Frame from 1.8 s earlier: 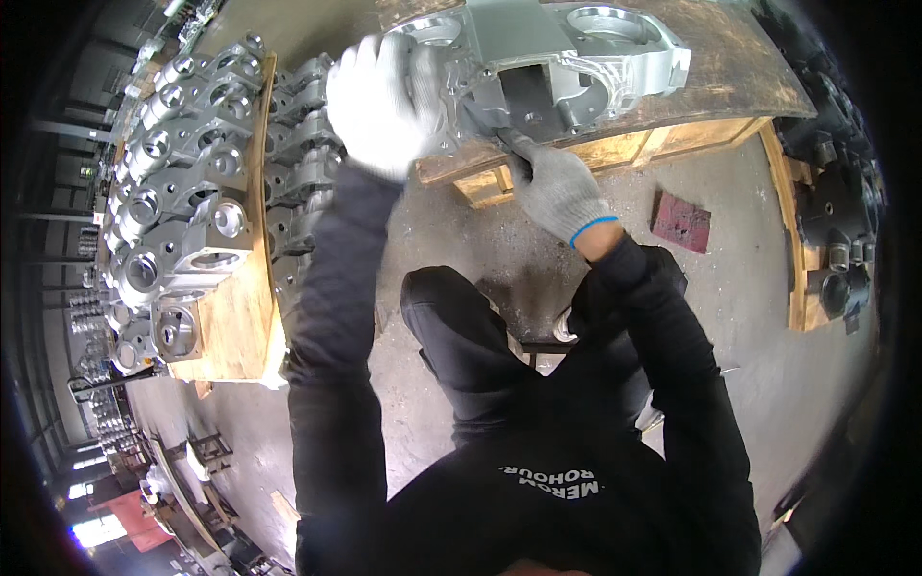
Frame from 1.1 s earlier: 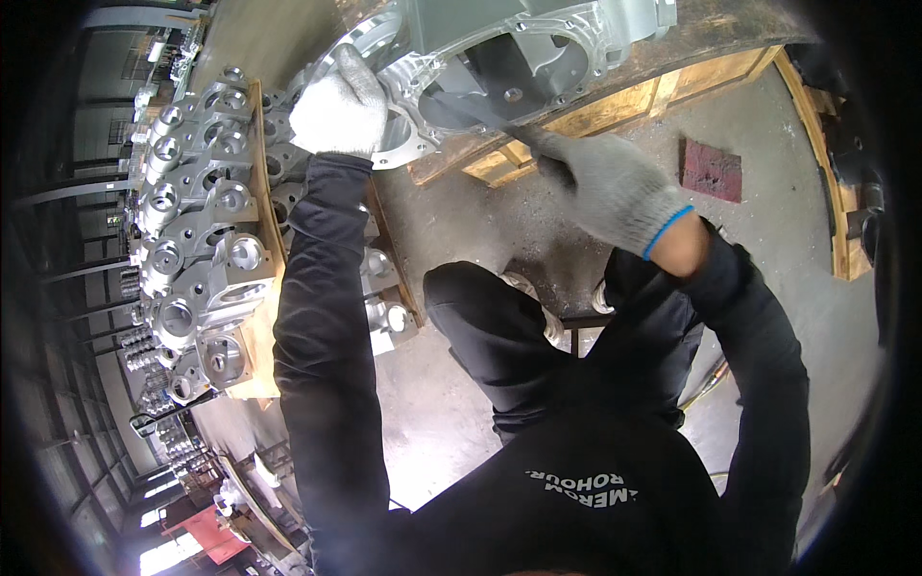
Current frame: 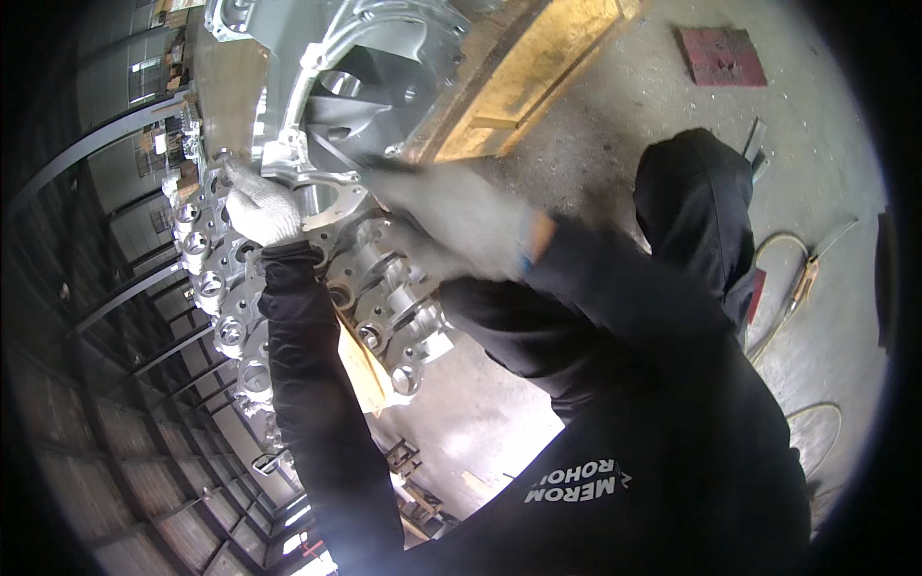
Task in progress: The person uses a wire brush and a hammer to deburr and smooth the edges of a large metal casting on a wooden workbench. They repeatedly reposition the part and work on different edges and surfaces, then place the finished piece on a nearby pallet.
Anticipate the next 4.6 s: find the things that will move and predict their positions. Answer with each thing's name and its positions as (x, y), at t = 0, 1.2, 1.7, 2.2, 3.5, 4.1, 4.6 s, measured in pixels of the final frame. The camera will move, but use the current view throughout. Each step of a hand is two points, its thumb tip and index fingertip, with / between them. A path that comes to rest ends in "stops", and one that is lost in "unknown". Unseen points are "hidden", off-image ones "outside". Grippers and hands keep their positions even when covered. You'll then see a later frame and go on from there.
large silver metal casting: (334, 89) (355, 65) (327, 95) (325, 93) (335, 71) (318, 78) (344, 57)
long metal file with green handle: (350, 161) (484, 93) (476, 142) (477, 172) (350, 256) (610, 109) (646, 17)
left hand: (228, 165)/(250, 165) (290, 155)/(284, 149) (296, 156)/(300, 150) (320, 160)/(296, 141) (305, 158)/(308, 139) (300, 177)/(299, 162) (285, 102)/(281, 78)
right hand: (370, 198)/(357, 193) (563, 174)/(552, 139) (522, 213)/(503, 160) (514, 222)/(485, 188) (355, 252)/(349, 267) (637, 212)/(610, 141) (728, 176)/(711, 106)

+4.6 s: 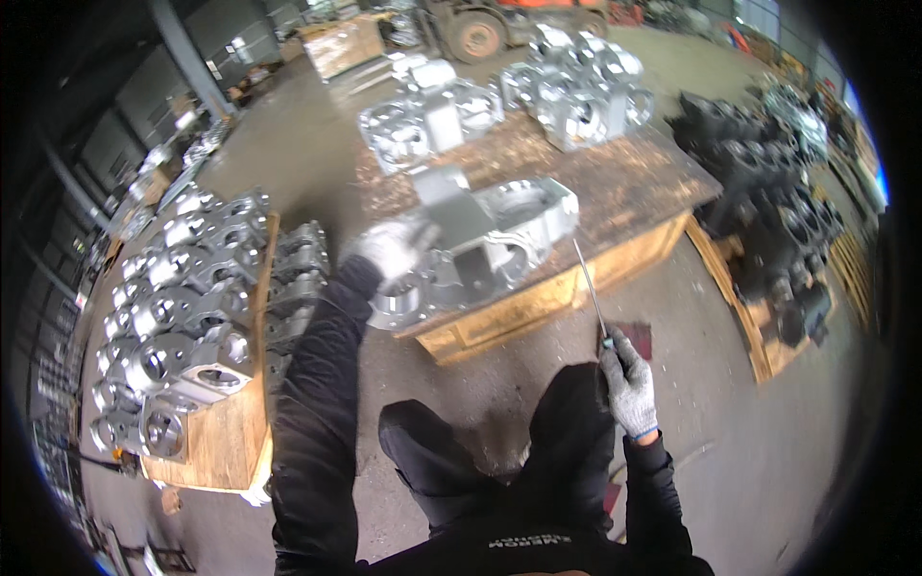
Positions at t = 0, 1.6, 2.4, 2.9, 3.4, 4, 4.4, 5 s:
large silver metal casting: (468, 242) (388, 240) (464, 245) (451, 253) (439, 253) (431, 255) (438, 255) (451, 250)
long metal file with green handle: (594, 295) (630, 433) stops
small blue and black deburring tool: hidden (621, 424) (660, 295) (447, 205) (448, 197) (443, 209) (454, 226) (476, 260)
left hand: (433, 234)/(425, 218) (281, 253)/(283, 231) (415, 254)/(409, 259) (429, 276)/(421, 287) (439, 286)/(424, 286) (441, 295)/(423, 287) stops
right hand: (607, 356)/(606, 333) (596, 442)/(610, 433) (652, 306)/(659, 293) (442, 208)/(455, 203) (445, 202)/(459, 199) (444, 212)/(455, 203) (459, 234)/(471, 221) (478, 272)/(490, 257)

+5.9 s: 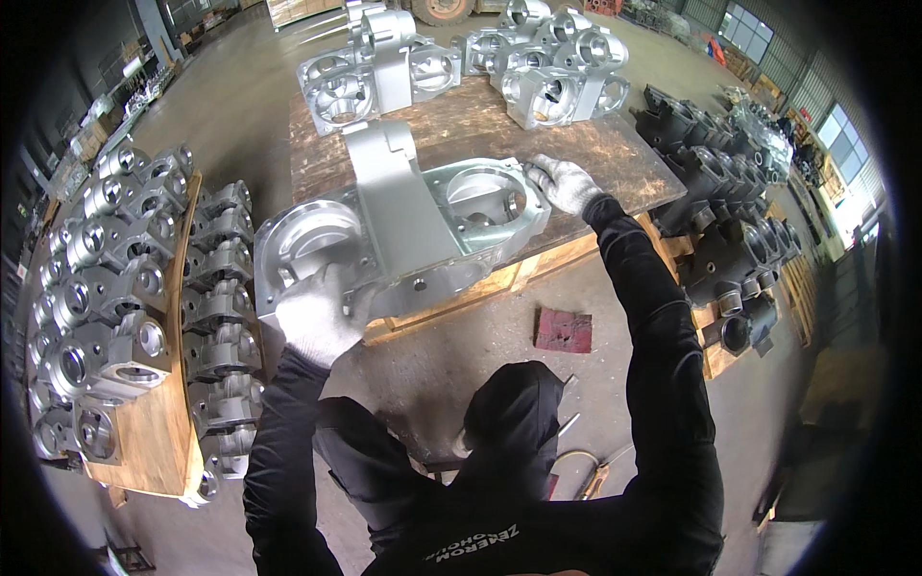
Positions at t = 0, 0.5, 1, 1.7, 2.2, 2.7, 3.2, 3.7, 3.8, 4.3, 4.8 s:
large silver metal casting: (403, 228) (407, 227) (406, 231) (406, 233) (401, 234) (394, 235) (393, 237) (393, 234) (392, 234) (388, 235) (381, 238)
small blue and black deburring tool: (536, 170) (530, 164) (550, 196) (557, 229) (557, 228) (542, 239) (484, 275) (488, 272) (488, 271) (481, 277) (407, 296)
left hand: (370, 288)/(342, 280) (362, 294)/(337, 264) (363, 291)/(332, 272) (372, 282)/(341, 275) (376, 283)/(346, 276) (385, 281)/(354, 273) (390, 278)/(357, 273) (390, 276)/(357, 267) (390, 276)/(358, 266) (385, 272)/(359, 268) (375, 267)/(358, 274)
right hand: (530, 173)/(529, 165) (526, 170)/(519, 158) (555, 204)/(544, 185) (548, 221)/(551, 227) (550, 222)/(560, 226) (535, 239)/(549, 237) (481, 273)/(492, 263) (474, 267)/(486, 252) (475, 267)/(484, 250) (466, 268)/(476, 260) (400, 289)/(410, 287)

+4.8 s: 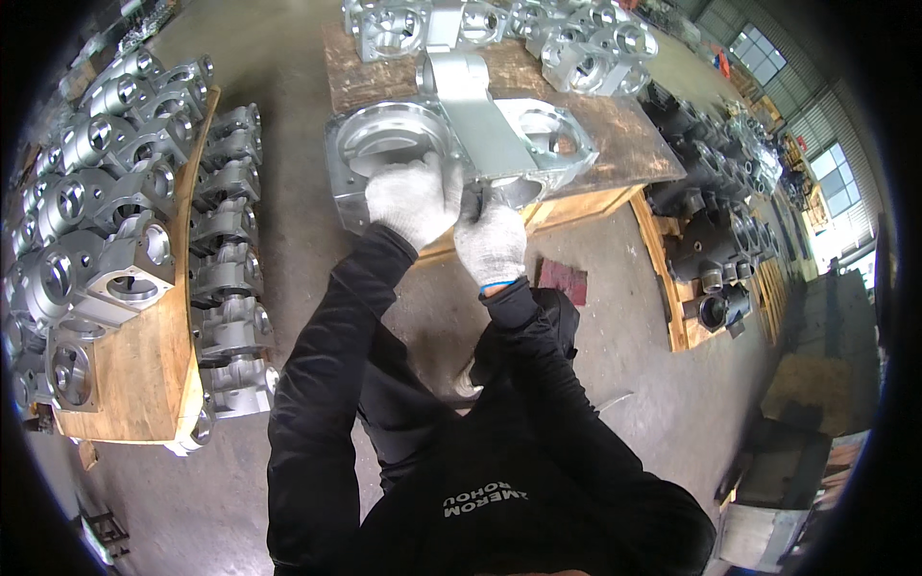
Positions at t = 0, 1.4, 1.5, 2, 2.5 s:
large silver metal casting: (464, 144) (426, 156) (428, 156) (440, 154) (450, 147)
small blue and black deburring tool: (477, 203) hidden hidden hidden (501, 152)
left hand: (457, 168)/(429, 177) (472, 180)/(438, 168) (470, 178)/(439, 169) (481, 188)/(463, 151) (380, 138)/(367, 123)
right hand: (472, 195)/(478, 196) (349, 120)/(351, 108) (356, 127)/(357, 116) (383, 189)/(376, 173) (481, 152)/(488, 141)

